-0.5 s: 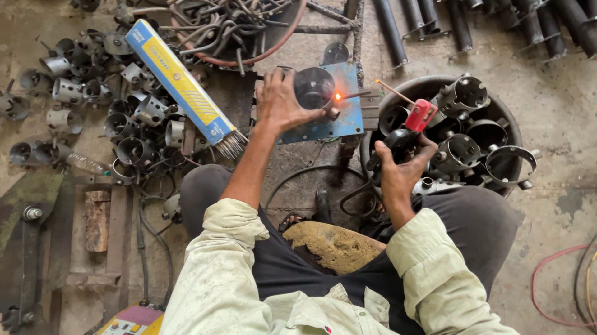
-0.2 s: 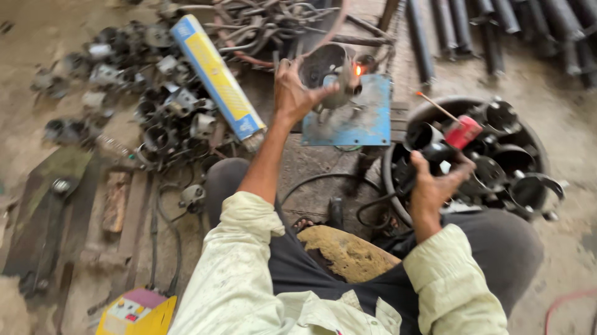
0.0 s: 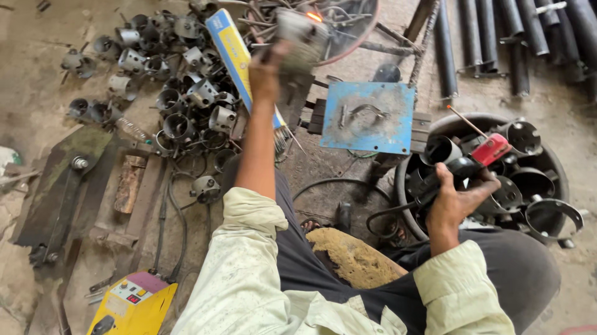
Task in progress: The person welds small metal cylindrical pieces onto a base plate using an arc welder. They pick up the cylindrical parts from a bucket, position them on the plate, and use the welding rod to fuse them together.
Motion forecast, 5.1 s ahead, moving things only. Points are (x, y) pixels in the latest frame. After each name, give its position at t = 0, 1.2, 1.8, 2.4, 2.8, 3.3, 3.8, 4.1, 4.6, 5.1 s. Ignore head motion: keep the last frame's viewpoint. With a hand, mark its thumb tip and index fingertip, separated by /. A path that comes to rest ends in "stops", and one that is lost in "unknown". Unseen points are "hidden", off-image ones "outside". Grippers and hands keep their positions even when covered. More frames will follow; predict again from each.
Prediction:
red and black electrode holder with welding rod: (468, 164) (463, 163) (460, 163) (471, 162) (486, 163) (520, 167) (526, 172) (539, 171) outside (576, 173)
bent metal rod: hidden hidden (303, 33) (264, 3) (359, 112) (366, 103) stops
left hand: (283, 44)/(282, 42) (305, 51)/(284, 17) (306, 28)/(306, 15) (286, 4)/outside (422, 110)/(450, 102) (419, 99)/(442, 90) (369, 95)/(367, 74) (369, 109)/(368, 91) (427, 140)/(443, 130) (477, 209)/(488, 196)
right hand: (439, 165)/(477, 167) (439, 166)/(470, 165) (437, 166)/(468, 165) (447, 164)/(479, 163) (461, 164)/(492, 166) (499, 164)/(529, 169) (510, 166)/(540, 173) (519, 168)/(549, 173) outside (590, 186)/(569, 167)

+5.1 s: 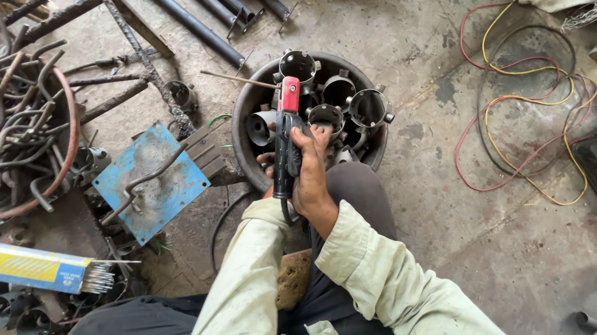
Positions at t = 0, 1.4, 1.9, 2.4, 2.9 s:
red and black electrode holder with welding rod: (288, 126) (221, 174) (217, 174) stops
metal cylinder with side nuts: (272, 166) (127, 211) (131, 207) (122, 212) (122, 207)
left hand: (321, 155)/(319, 138) (92, 216)/(100, 201) (105, 200)/(112, 183) (149, 234)/(85, 194) (150, 229)/(85, 191)
right hand: (300, 131)/(285, 122) (217, 181)/(221, 165) (214, 182)/(217, 166) (214, 187)/(218, 169) (214, 186)/(217, 171)

